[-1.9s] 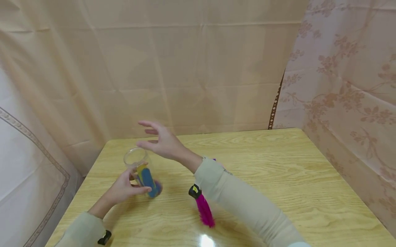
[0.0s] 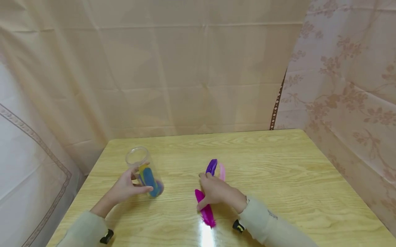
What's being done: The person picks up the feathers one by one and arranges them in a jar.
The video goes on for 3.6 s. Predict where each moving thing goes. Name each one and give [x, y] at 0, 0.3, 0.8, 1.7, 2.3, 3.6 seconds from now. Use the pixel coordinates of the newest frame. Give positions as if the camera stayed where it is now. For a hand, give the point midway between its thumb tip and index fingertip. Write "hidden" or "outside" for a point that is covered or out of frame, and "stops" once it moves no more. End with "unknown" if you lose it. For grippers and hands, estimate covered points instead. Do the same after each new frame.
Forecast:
magenta feather: [205, 209] [206, 209] [206, 210] [205, 210] [205, 210] [197, 201]
right hand: [198, 192] [201, 201] [201, 203] [201, 206] [200, 206] [194, 194]

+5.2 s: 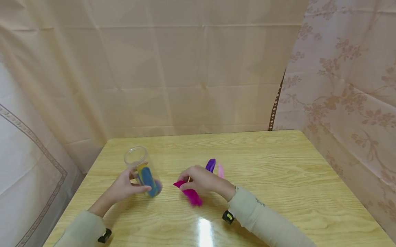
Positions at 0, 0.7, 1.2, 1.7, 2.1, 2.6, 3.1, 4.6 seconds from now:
magenta feather: [190, 193] [187, 192] [176, 178] [173, 165] [167, 159] [162, 156] [156, 154] [136, 129]
right hand: [180, 188] [176, 181] [167, 168] [167, 153] [160, 146] [156, 143] [149, 140] [136, 117]

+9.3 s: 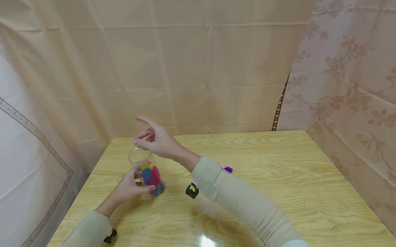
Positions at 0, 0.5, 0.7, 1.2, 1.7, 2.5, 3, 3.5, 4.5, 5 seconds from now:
purple feather: [228, 169] [228, 169] [228, 169] [228, 169] [228, 169] [222, 176] [222, 175] [223, 176] [223, 174] [219, 168]
right hand: [135, 130] [145, 126] [156, 125] [197, 131] [226, 152] [229, 172] [229, 174] [229, 175] [229, 174] [225, 168]

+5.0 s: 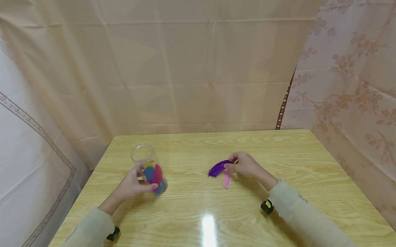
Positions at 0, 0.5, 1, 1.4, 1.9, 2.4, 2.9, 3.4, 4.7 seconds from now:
purple feather: [220, 167] [218, 162] [217, 157] [215, 151] [213, 149] [212, 147] [210, 145] [207, 145] [188, 144]
right hand: [228, 167] [225, 161] [220, 151] [218, 145] [214, 141] [213, 138] [210, 136] [205, 135] [184, 133]

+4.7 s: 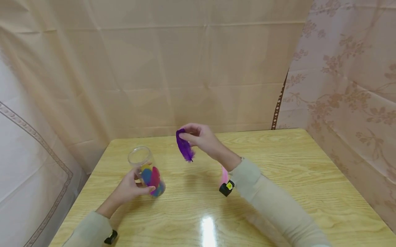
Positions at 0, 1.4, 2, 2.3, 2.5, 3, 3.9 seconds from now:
purple feather: [184, 145] [155, 142] [138, 140] [134, 144] [133, 145] stops
right hand: [180, 135] [150, 131] [134, 128] [130, 132] [130, 134] stops

